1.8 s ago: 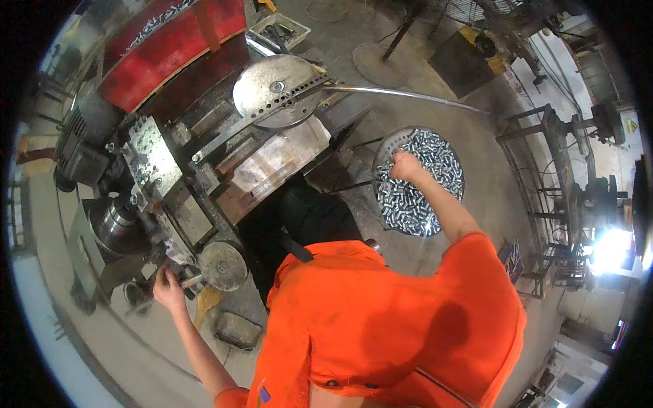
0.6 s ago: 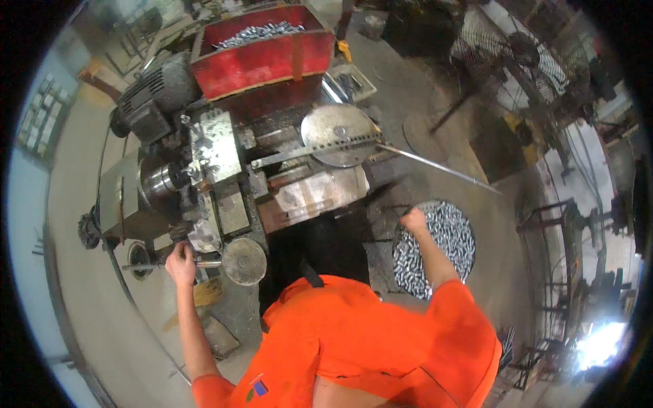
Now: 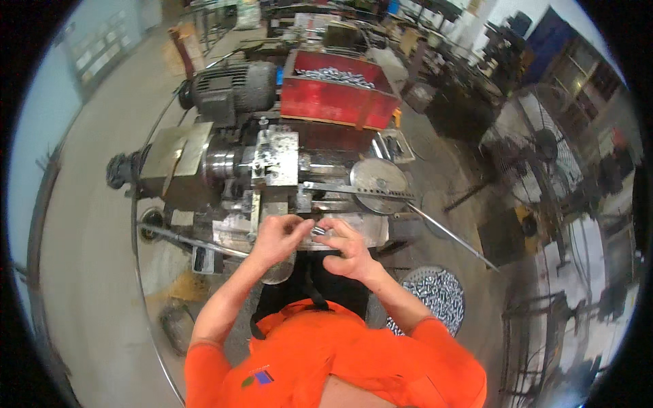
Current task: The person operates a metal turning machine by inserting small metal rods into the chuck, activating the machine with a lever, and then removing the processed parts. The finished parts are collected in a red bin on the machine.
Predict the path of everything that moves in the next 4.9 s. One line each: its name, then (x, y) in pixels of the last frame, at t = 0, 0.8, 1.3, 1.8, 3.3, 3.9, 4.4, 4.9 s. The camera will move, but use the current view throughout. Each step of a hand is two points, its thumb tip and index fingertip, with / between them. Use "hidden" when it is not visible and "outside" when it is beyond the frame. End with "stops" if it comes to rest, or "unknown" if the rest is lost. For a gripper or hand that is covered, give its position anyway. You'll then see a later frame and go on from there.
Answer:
small metal rod: (318, 232) (262, 212) (238, 185) hidden (244, 165) stops
long steel chuck lever: (142, 286) (142, 286) (142, 286) (144, 294) (116, 289) stops
steel feed lever with large disc: (454, 236) (454, 236) (454, 236) (454, 236) (454, 236) (452, 238) (407, 277) (410, 272)
left hand: (307, 223)/(302, 226) (268, 213)/(269, 226) (219, 214)/(218, 208) (144, 305)/(139, 304) (180, 267)/(177, 265) (170, 245)/(170, 244) (169, 230)/(174, 233) (167, 227)/(172, 240)
right hand: (329, 257)/(319, 241) (281, 236)/(269, 228) (255, 199)/(255, 193) (253, 174)/(251, 171) (325, 186)/(315, 171) (455, 248)/(460, 245) (404, 299)/(405, 296) (406, 299)/(407, 293)

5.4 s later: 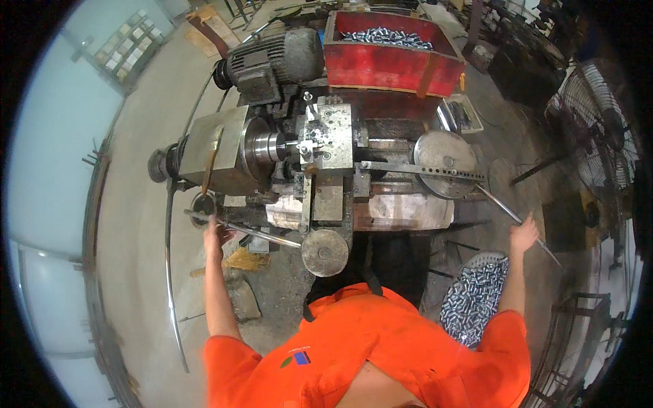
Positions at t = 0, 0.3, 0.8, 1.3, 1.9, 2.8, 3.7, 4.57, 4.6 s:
long steel chuck lever: (168, 270) (168, 270) (168, 270) (178, 273) (171, 270) (186, 277) (189, 255) stops
left hand: (213, 216)/(223, 219) (253, 241)/(241, 241) (258, 247)/(249, 241) (180, 247)/(172, 241) (169, 277)/(166, 280) (191, 283)/(188, 287) (219, 249)/(209, 237) (263, 209)/(260, 212) (263, 209)/(260, 211)
right hand: (517, 228)/(532, 212) (468, 262)/(481, 243) (448, 245)/(449, 230) (307, 156)/(302, 144) (294, 160)/(296, 156) (295, 160)/(300, 151) (381, 157)/(372, 131) (459, 277)/(461, 275) (459, 276)/(461, 274)

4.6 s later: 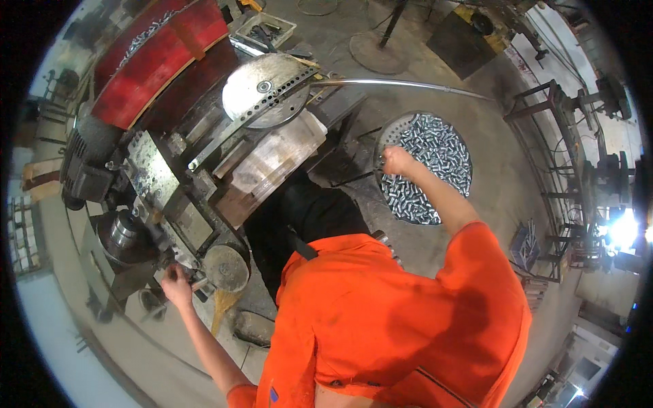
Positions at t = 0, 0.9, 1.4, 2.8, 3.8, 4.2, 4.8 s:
small metal rod: hidden hidden (238, 233) (178, 263) hidden hidden hidden
long steel chuck lever: (168, 352) (168, 352) (168, 352) (168, 352) (197, 351) (173, 358) (183, 360)
left hand: (176, 265)/(178, 267) (176, 262)/(176, 263) (205, 249)/(209, 246) (174, 306)/(172, 299) (222, 361)/(216, 366) (192, 385)/(190, 385) (202, 371)/(202, 374)
right hand: (386, 165)/(387, 161) (379, 153)/(381, 151) (260, 249)/(249, 240) (203, 257)/(198, 253) (148, 206)/(148, 204) (151, 201)/(152, 197) (153, 206)/(148, 204)

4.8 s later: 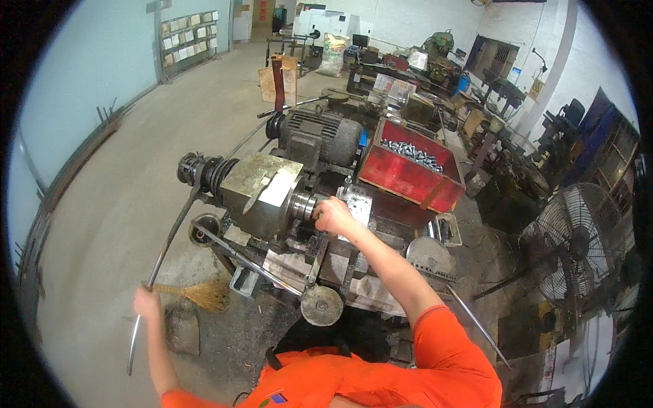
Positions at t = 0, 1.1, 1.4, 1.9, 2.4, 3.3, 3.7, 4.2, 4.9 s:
long steel chuck lever: (156, 268) (151, 271) (151, 271) (151, 271) (151, 271) (151, 271) (153, 272) (152, 264) (173, 275)
steel feed lever with large disc: (481, 325) (475, 323) (440, 348) (426, 348) (480, 322) (477, 318) stops
steel tool carriage block: (356, 209) (356, 209) (346, 215) (347, 215) (346, 217) (352, 212) stops
left hand: (153, 291)/(147, 290) (213, 250)/(211, 249) (231, 246)/(231, 249) (231, 246)/(231, 251) (224, 244)/(230, 252) (239, 289)/(232, 282) (181, 252)/(177, 244) (158, 268)/(149, 272) (178, 282)/(169, 281)
right hand: (322, 224)/(318, 218) (467, 330)/(474, 322) (431, 359)/(436, 349) (415, 363)/(416, 357) (472, 322)/(490, 309) (422, 318)/(422, 308) (337, 225)/(332, 213) (317, 220)/(317, 216) (318, 225)/(321, 221)

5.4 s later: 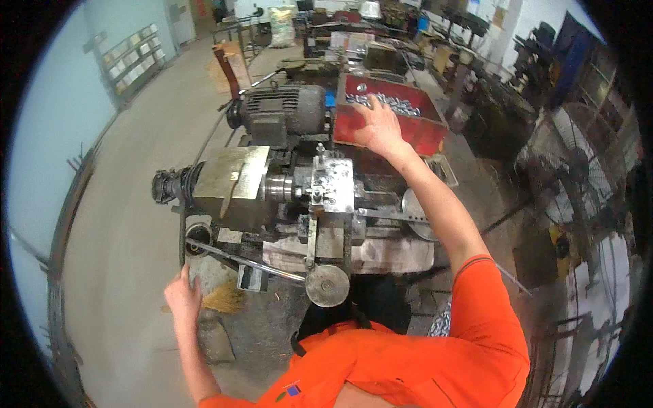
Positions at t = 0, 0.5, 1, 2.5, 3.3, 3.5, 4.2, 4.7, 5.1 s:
small metal rod: hidden hidden hidden (327, 257) hidden hidden (298, 189) stops
long steel chuck lever: (183, 260) (199, 276) (199, 276) (199, 276) (185, 318) (188, 317) (148, 288) (157, 300) (157, 300)
steel feed lever with large disc: (509, 275) (509, 275) (509, 275) (509, 275) (509, 275) (509, 275) (509, 275) (490, 257) (490, 270)
left hand: (195, 279)/(187, 270) (275, 256)/(272, 252) (273, 251)/(269, 251) (327, 261)/(321, 261) (188, 331)/(178, 324) (199, 332)/(190, 336) (158, 286)/(152, 279) (233, 281)/(232, 276) (208, 253)/(211, 256)
right hand: (359, 130)/(355, 106) (459, 278)/(461, 271) (439, 309)/(440, 305) (342, 279)/(333, 269) (301, 201)/(299, 195) (303, 199)/(304, 195) (332, 211)/(323, 194) (458, 255)/(457, 236) (492, 280)/(497, 278)

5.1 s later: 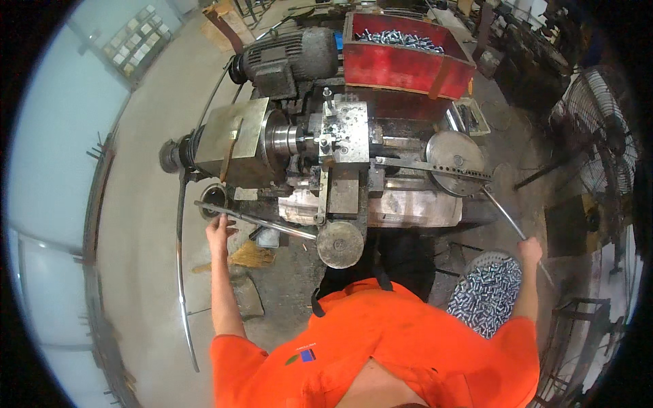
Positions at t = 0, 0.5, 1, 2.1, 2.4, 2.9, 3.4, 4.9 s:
small metal rod: (304, 138) (304, 138) (304, 138) (304, 138) (304, 138) (320, 93) (340, 45) hidden
long steel chuck lever: (180, 265) (180, 265) (180, 265) (180, 265) (180, 265) (181, 272) (197, 258) (200, 239)
steel feed lever with large disc: (521, 235) (472, 268) (498, 257) (525, 223) stops
left hand: (223, 214)/(228, 216) (231, 206)/(234, 209) (228, 209)/(231, 211) (268, 240)/(258, 235) (269, 251)/(261, 245) (180, 277)/(181, 286) (209, 276)/(199, 277) (282, 202)/(280, 204)
right hand: (522, 245)/(527, 243) (463, 293)/(460, 284) (497, 272)/(502, 261) (449, 256)/(449, 243) (426, 187)/(421, 169) (302, 157)/(302, 147) (345, 83)/(338, 63) (471, 264)/(477, 257)

